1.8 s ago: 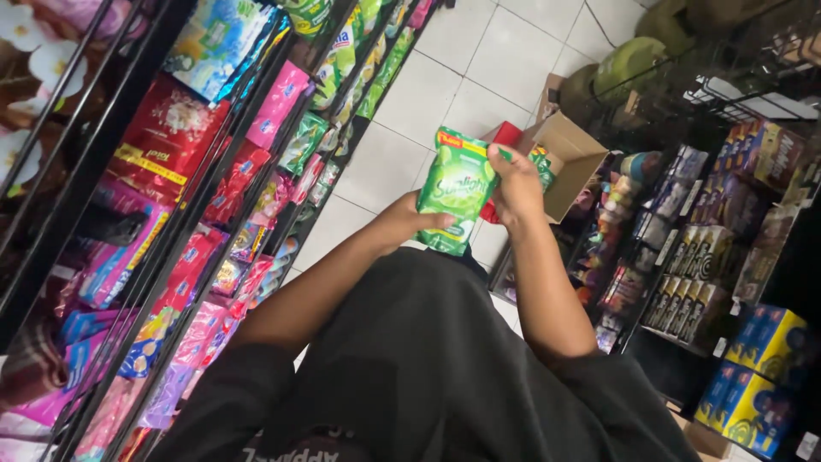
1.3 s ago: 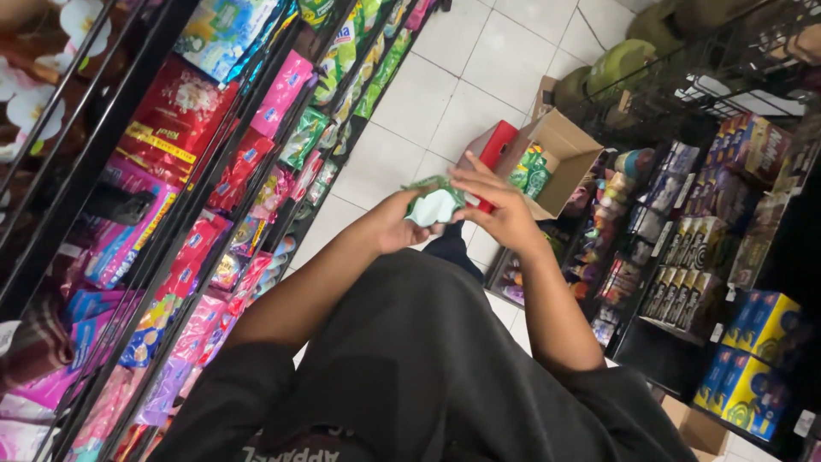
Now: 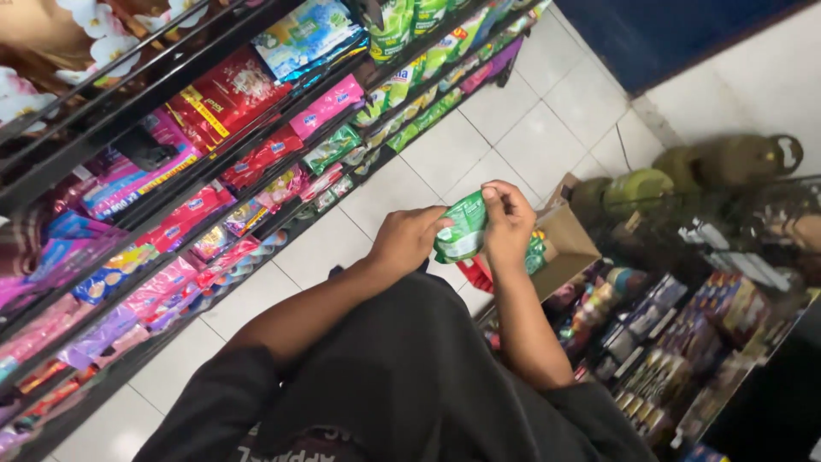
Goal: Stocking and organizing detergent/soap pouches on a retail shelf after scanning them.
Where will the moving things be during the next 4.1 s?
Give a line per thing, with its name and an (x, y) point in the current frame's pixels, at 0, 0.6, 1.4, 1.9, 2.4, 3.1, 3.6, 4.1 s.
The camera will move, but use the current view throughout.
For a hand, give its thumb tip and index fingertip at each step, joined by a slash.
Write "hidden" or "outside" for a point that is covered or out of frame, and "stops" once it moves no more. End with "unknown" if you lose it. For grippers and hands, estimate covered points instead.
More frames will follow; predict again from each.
light green Sunlight soap pouch: (462, 228) (492, 198) (344, 245) (265, 314) (169, 355) (201, 321) (190, 334) (219, 317)
black handheld barcode scanner: (144, 148) (144, 148) (144, 148) (150, 115) (204, 149) (319, 281) (289, 193) (187, 70)
left hand: (445, 222)/(449, 212) (455, 146)/(487, 162) (316, 240)/(332, 210) (258, 317)/(268, 290) (164, 367)/(178, 330) (197, 331)/(208, 300) (118, 373)/(173, 305) (175, 332)/(205, 290)
right hand: (485, 189)/(484, 186) (480, 200)/(472, 193) (398, 294)/(354, 241) (153, 143)/(143, 85) (212, 187)/(202, 146) (323, 302)/(289, 288) (298, 256)/(276, 219) (148, 121)/(132, 93)

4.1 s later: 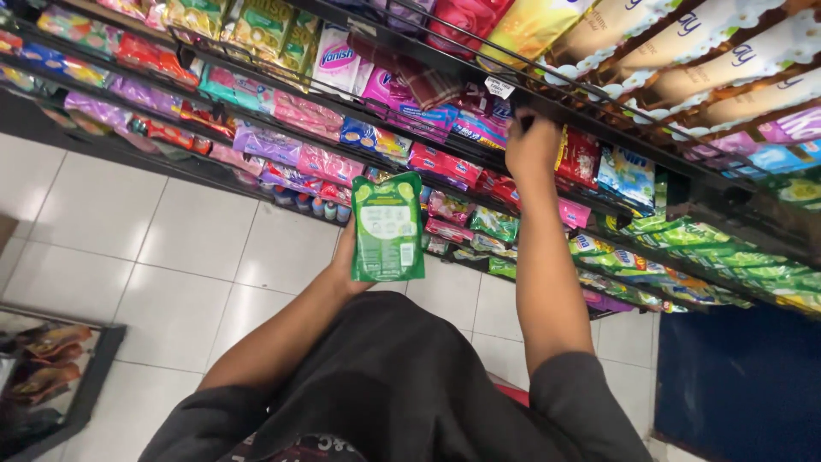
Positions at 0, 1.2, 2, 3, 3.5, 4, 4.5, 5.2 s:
light green Sunlight soap pouch: (387, 227) (528, 309) (755, 333) outside outside stops
black handheld barcode scanner: (525, 123) (470, 113) (470, 113) hidden hidden hidden hidden hidden
left hand: (360, 203)/(404, 207) (500, 318)/(504, 309) (732, 330)/(753, 305) outside outside outside outside outside
right hand: (510, 120)/(527, 107) (534, 316)/(521, 310) (756, 347)/(747, 342) outside outside outside outside outside

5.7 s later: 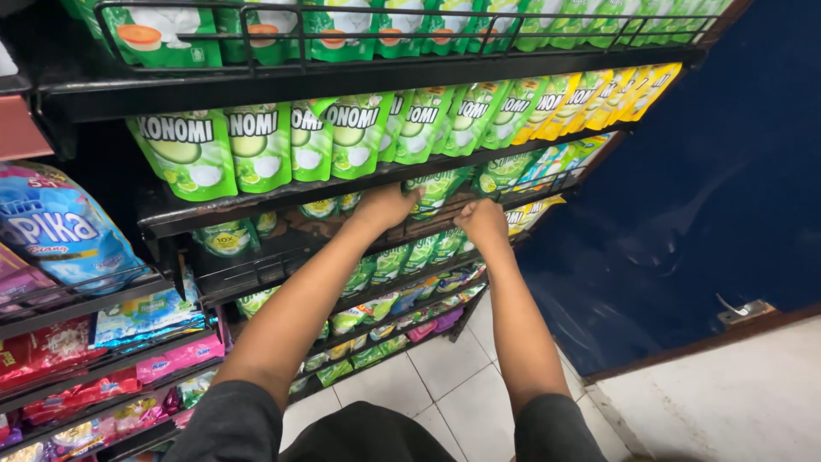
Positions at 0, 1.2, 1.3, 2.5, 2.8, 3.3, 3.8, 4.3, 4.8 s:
left hand: (424, 190)/(405, 166) (420, 199)/(406, 180) (420, 198)/(407, 180) (419, 199)/(404, 188) (418, 199)/(403, 189) (417, 199)/(405, 189) (418, 200)/(405, 192) (419, 201)/(408, 195) (417, 199)/(403, 182)
right hand: (456, 220)/(465, 216) (472, 230)/(464, 217) (468, 230)/(461, 215) (469, 227)/(459, 216) (474, 222)/(462, 208) (471, 221)/(457, 208) (471, 222)/(460, 212) (461, 238)/(449, 220) (478, 205)/(483, 205)

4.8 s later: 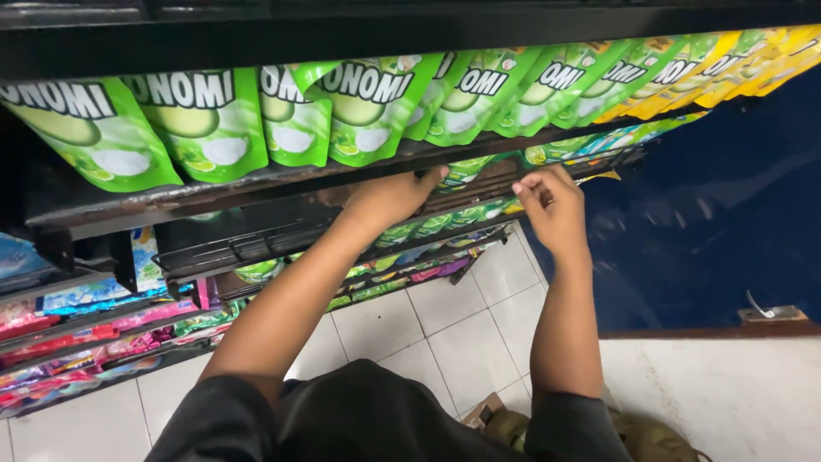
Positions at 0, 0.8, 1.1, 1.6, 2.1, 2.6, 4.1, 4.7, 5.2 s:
light green Sunlight soap pouch: (463, 171) (472, 160) (505, 155) (525, 142) (527, 142) (529, 156) hidden hidden hidden
dark green Sunlight 10X soap pouch: hidden hidden hidden hidden hidden hidden (422, 448) (416, 458) (398, 457)
left hand: (446, 171)/(432, 144) (438, 158)/(430, 136) (472, 153)/(463, 124) (487, 142)/(486, 117) (493, 157)/(486, 139) (502, 177)/(495, 158) outside outside outside/(271, 458)
right hand: (517, 186)/(523, 186) (502, 154)/(514, 153) (533, 150)/(544, 147) (551, 136)/(558, 136) (553, 146)/(566, 141) (431, 288)/(431, 292) (397, 451)/(407, 448) outside (401, 451)/(404, 448)

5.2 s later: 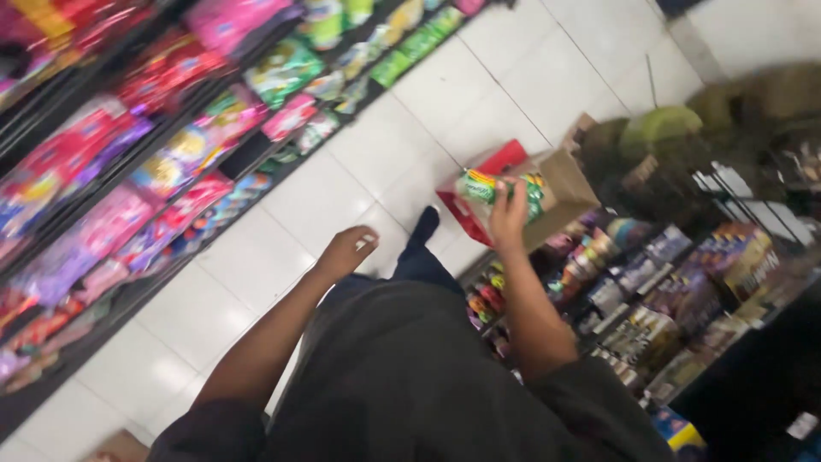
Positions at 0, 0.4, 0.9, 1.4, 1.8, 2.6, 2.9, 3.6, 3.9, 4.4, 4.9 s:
dark green Sunlight 10X soap pouch: (500, 191) (323, 243) (245, 301) (221, 317) (130, 353) (80, 358) (22, 389) (77, 369) (65, 377) outside (63, 372)
black handheld barcode scanner: hidden hidden hidden outside outside outside (106, 199) (124, 422) (33, 362) outside outside
left hand: (378, 244)/(376, 237) (321, 288)/(327, 247) (262, 330)/(266, 299) (206, 336)/(255, 300) (129, 331)/(163, 299) (80, 372)/(73, 335) outside (17, 388)/(80, 342) (15, 405)/(39, 360) outside (59, 386)/(49, 365)
right hand: (502, 184)/(504, 182) (334, 185)/(337, 176) (271, 314)/(279, 311) (227, 357)/(218, 352) (161, 397)/(121, 372) outside (186, 229)/(142, 208) (155, 419)/(109, 412) (86, 380)/(41, 361) outside (124, 383)/(99, 347)

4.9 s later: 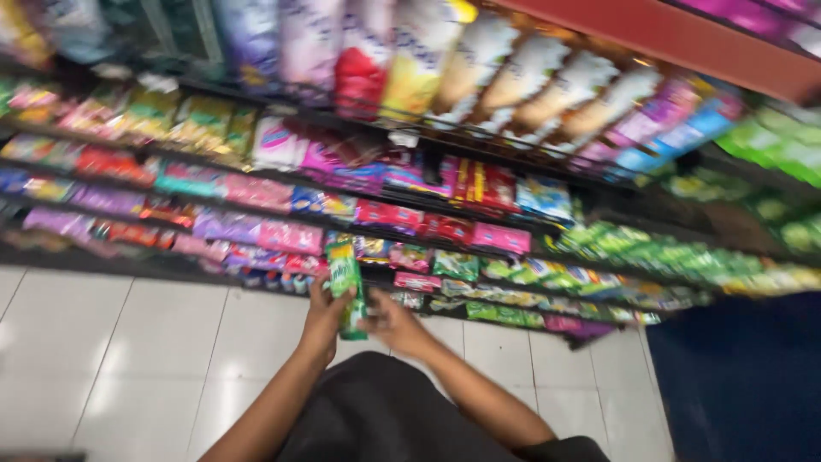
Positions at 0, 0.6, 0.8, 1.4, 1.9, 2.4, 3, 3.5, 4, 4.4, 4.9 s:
dark green Sunlight 10X soap pouch: (345, 285) (491, 323) (579, 320) (756, 204) (715, 200) (754, 213) (758, 220) (763, 222) (777, 225) (798, 246) hidden
left hand: (350, 290)/(335, 273) (459, 344)/(469, 307) (543, 316)/(563, 295) (719, 191)/(726, 177) (705, 178)/(694, 171) (737, 199)/(720, 194) (741, 202)/(727, 191) (752, 212)/(727, 202) (760, 232)/(758, 203) (704, 329)/(725, 317) (458, 364)/(455, 358)
right hand: (361, 322)/(365, 292) (473, 339)/(477, 325) (562, 326)/(567, 312) (752, 211)/(754, 199) (723, 207)/(726, 205) (755, 225)/(761, 224) (766, 233)/(772, 233) (767, 232)/(769, 234) (772, 238)/(772, 240) (709, 329)/(703, 328) outside

